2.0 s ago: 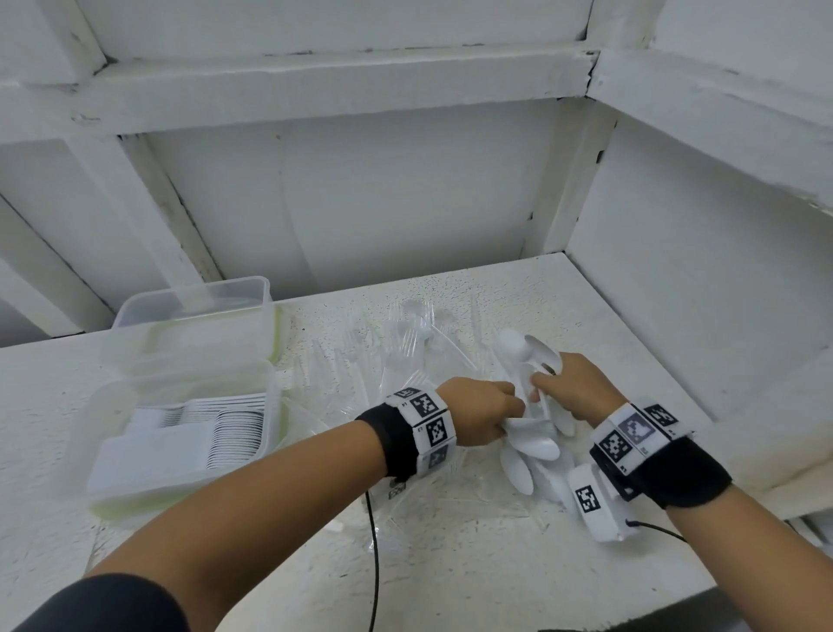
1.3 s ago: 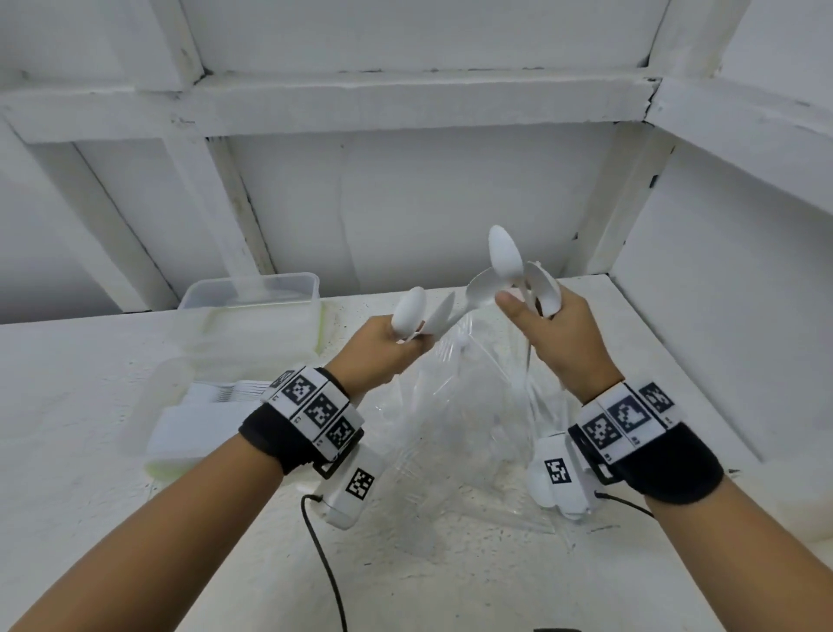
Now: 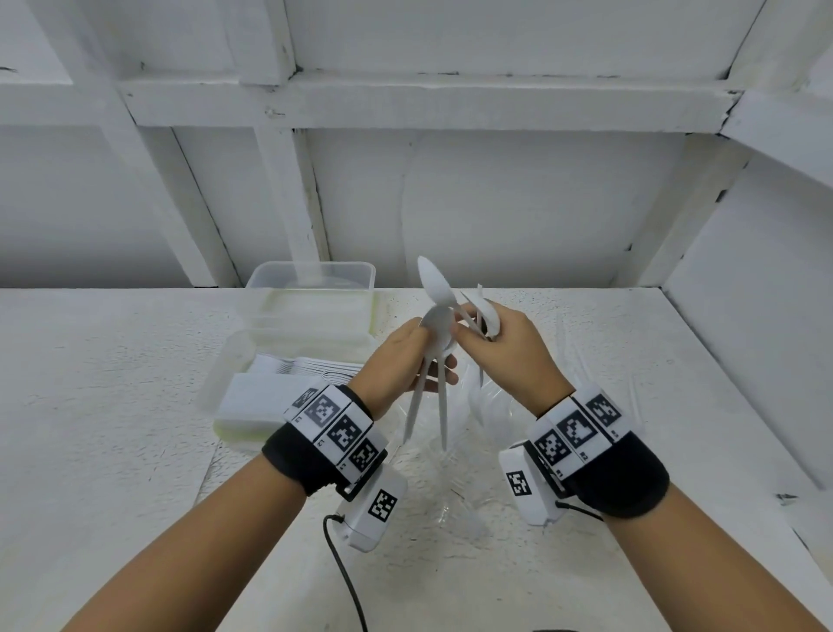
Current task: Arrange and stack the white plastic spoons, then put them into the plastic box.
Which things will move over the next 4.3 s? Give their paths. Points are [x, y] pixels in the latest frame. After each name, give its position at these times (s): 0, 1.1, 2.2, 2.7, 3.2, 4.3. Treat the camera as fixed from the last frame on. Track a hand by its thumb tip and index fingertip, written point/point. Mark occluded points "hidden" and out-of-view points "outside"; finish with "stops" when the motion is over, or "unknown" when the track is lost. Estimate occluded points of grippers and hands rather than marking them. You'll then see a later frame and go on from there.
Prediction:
bunch of white plastic spoons: [440, 332] [419, 340] [420, 379] [382, 360] [434, 355] [449, 346]
left hand: [439, 327]/[453, 337] [407, 322]/[420, 317] [424, 336]/[424, 340] [388, 310]/[383, 315] [413, 292]/[461, 330] [459, 353]/[455, 360]
right hand: [453, 318]/[456, 328] [449, 347]/[448, 359] [447, 382]/[430, 350] [487, 339]/[488, 354] [439, 320]/[456, 326] [478, 296]/[468, 292]

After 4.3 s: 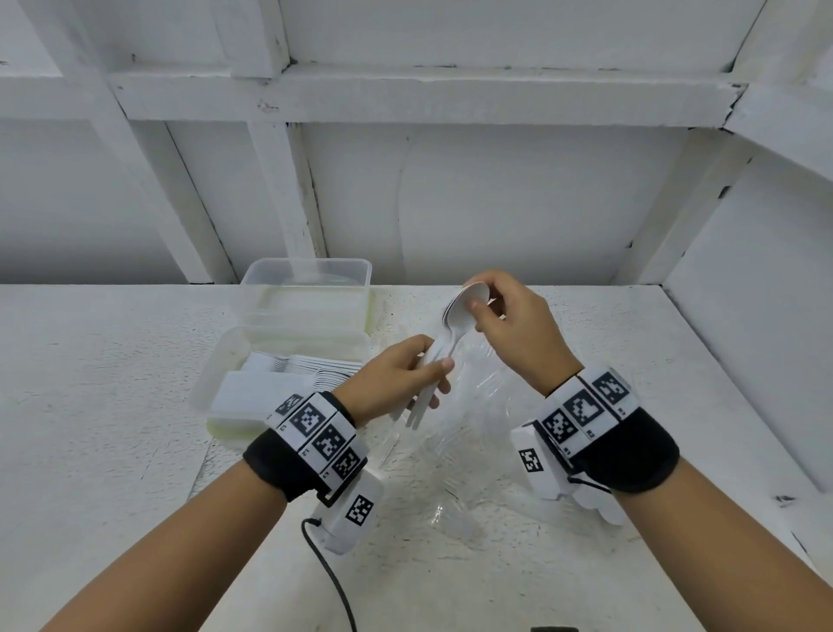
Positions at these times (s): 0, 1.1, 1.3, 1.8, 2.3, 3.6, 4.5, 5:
bunch of white plastic spoons: [442, 345] [375, 360] [333, 335] [273, 351] [276, 364] hidden hidden hidden
stack of white plastic spoons: [609, 430] [609, 430] [609, 430] [609, 430] [609, 430] [609, 430] [612, 461] [564, 334]
left hand: [453, 353]/[449, 360] [367, 351]/[365, 336] [243, 296]/[253, 294] [214, 346]/[221, 344] [213, 347]/[224, 346] [485, 368]/[495, 361] [619, 463]/[607, 451] [593, 339]/[574, 324]
right hand: [472, 294]/[463, 291] [383, 364]/[383, 357] [358, 334]/[355, 320] [300, 344]/[294, 339] [308, 366]/[291, 359] [533, 374]/[514, 368] [613, 458]/[590, 436] [607, 444]/[601, 440]

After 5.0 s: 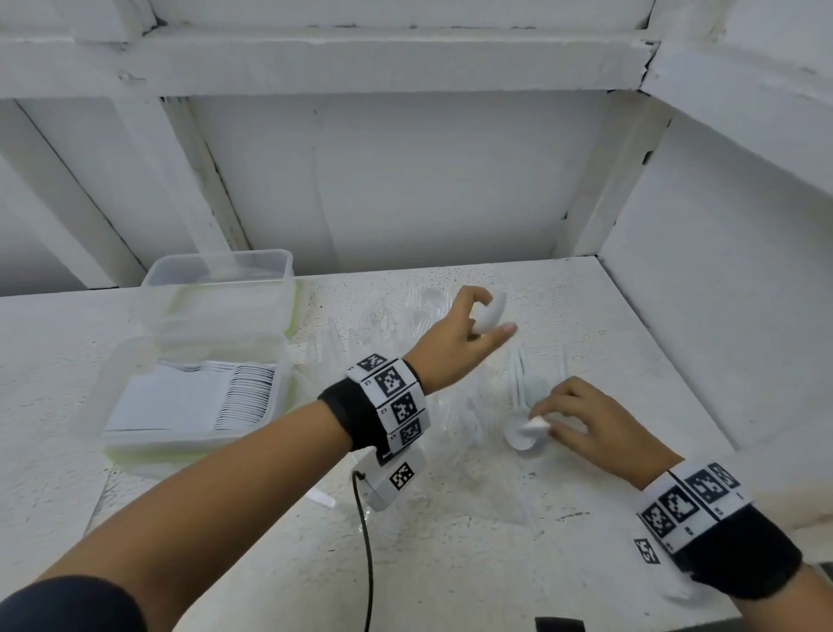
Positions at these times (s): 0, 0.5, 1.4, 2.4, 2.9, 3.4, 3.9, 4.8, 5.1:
stack of white plastic spoons: [488, 317] [531, 406] [457, 305] [501, 330] [345, 293] [269, 320] [213, 360] [275, 389] [259, 394]
white plastic spoon: [536, 426] [565, 365] [562, 405] [548, 359] [535, 318] [356, 303] [327, 303] [329, 310] [366, 295]
left hand: [510, 322]/[494, 307] [518, 438]/[503, 432] [498, 317]/[474, 298] [508, 345]/[491, 353] [371, 290]/[373, 300] [324, 309]/[324, 325] [221, 288]/[298, 338] [307, 337]/[320, 331] [290, 344]/[289, 323]
right hand: [532, 428]/[527, 423] [567, 384]/[557, 383] [571, 418]/[568, 414] [536, 383]/[550, 381] [528, 349]/[543, 360] [360, 331]/[355, 324] [338, 328]/[346, 363] [311, 334]/[321, 330] [366, 342]/[344, 313]

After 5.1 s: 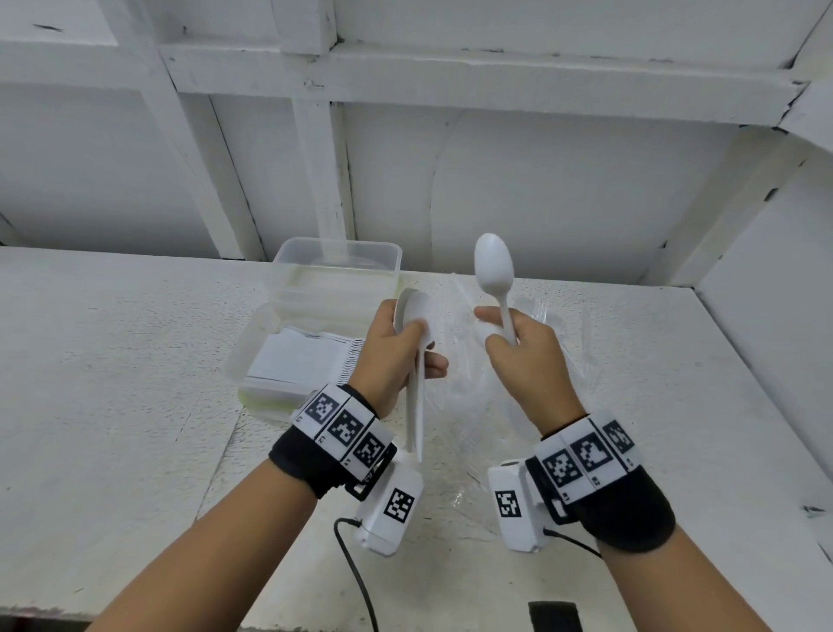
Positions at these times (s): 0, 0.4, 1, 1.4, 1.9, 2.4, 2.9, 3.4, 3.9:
stack of white plastic spoons: [415, 358] [415, 350] [431, 359] [433, 342] [430, 326] [441, 322] [433, 329] [416, 299] [379, 313]
white plastic spoon: [500, 289] [507, 285] [476, 281] hidden hidden hidden hidden hidden hidden
left hand: [424, 323]/[423, 305] [424, 317]/[435, 310] [431, 311]/[445, 309] [418, 273]/[446, 299] [413, 287]/[421, 282] [414, 279]/[441, 283] [402, 269]/[417, 279] [425, 292]/[439, 303] [376, 326]/[374, 304]
right hand: [494, 331]/[475, 303] [486, 312]/[478, 319] [481, 307]/[477, 302] [454, 344]/[450, 338] [435, 349]/[435, 345] [449, 340]/[442, 324] [449, 345]/[438, 362] [440, 319]/[437, 351] [386, 324]/[385, 307]

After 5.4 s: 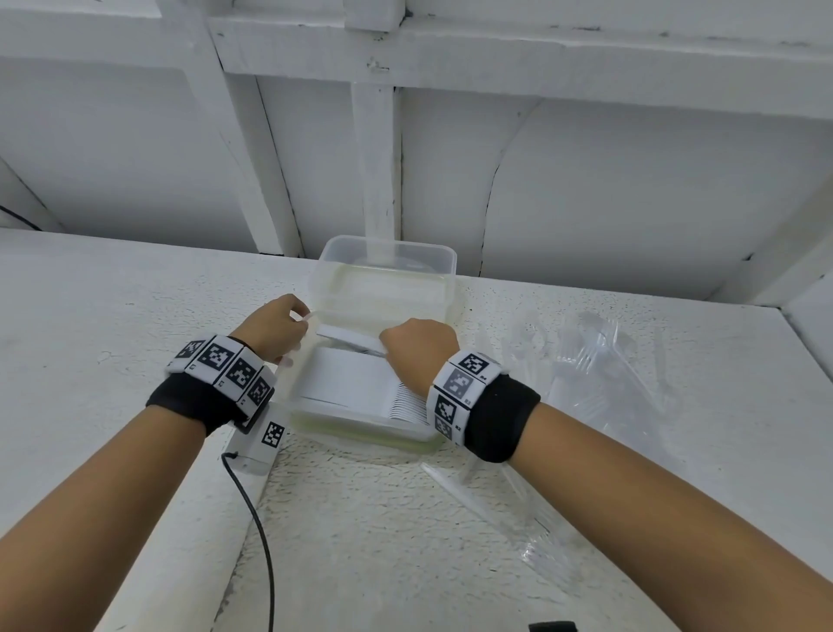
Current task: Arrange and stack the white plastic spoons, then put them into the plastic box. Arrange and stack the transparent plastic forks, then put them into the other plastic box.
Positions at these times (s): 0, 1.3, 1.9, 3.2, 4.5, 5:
bunch of transparent plastic forks: hidden hidden hidden [542, 472] [540, 435] [501, 419]
bunch of transparent plastic forks: hidden hidden hidden [647, 482] [654, 458] [589, 451]
left hand: [302, 321]/[309, 319] [506, 463]/[508, 456] [481, 515]/[481, 521] [562, 480]/[539, 480] [540, 441]/[529, 443] [513, 419]/[512, 434]
right hand: [401, 340]/[396, 346] [552, 449]/[535, 435] [595, 505]/[564, 469] [663, 480]/[663, 490] [673, 437]/[653, 450] [568, 455]/[581, 427]

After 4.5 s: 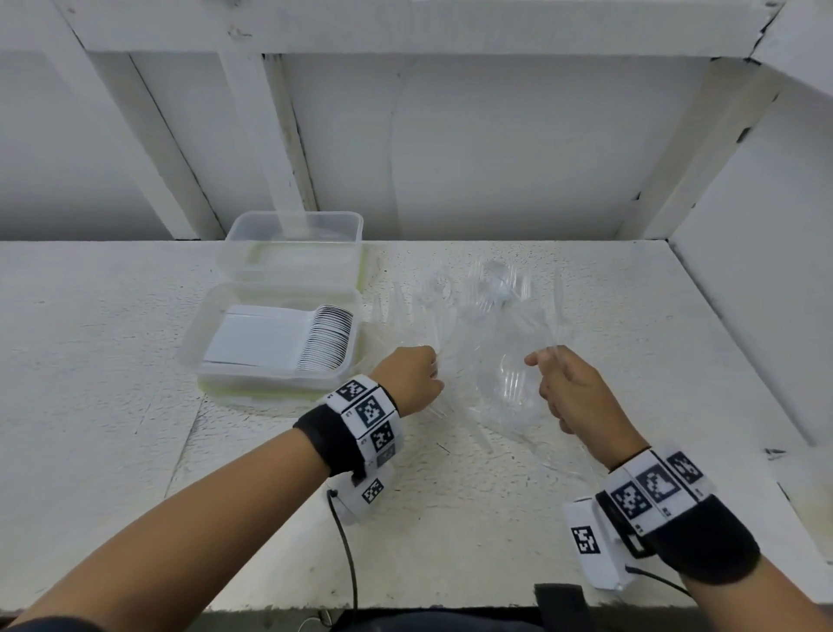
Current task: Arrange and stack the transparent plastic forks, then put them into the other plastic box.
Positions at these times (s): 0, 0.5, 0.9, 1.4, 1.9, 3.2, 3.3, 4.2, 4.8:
bunch of transparent plastic forks: [437, 370] [387, 355] [379, 352] [380, 343] [388, 347] [410, 354] [411, 354] [399, 339] [398, 355]
bunch of transparent plastic forks: [523, 371] [483, 379] [476, 355] [500, 246] [458, 251] [423, 273] [424, 274] [453, 271] [440, 282]
left hand: [439, 376]/[428, 378] [400, 354]/[397, 367] [390, 353]/[388, 369] [393, 333]/[405, 328] [395, 333]/[416, 327] [404, 343]/[427, 317] [412, 338]/[430, 318] [404, 347]/[419, 339] [412, 326]/[415, 329]
right hand: [537, 350]/[522, 365] [461, 383]/[478, 360] [450, 374]/[462, 373] [462, 256]/[462, 264] [431, 269]/[430, 278] [420, 292]/[425, 305] [420, 290]/[427, 304] [431, 292]/[429, 307] [440, 300]/[429, 302]

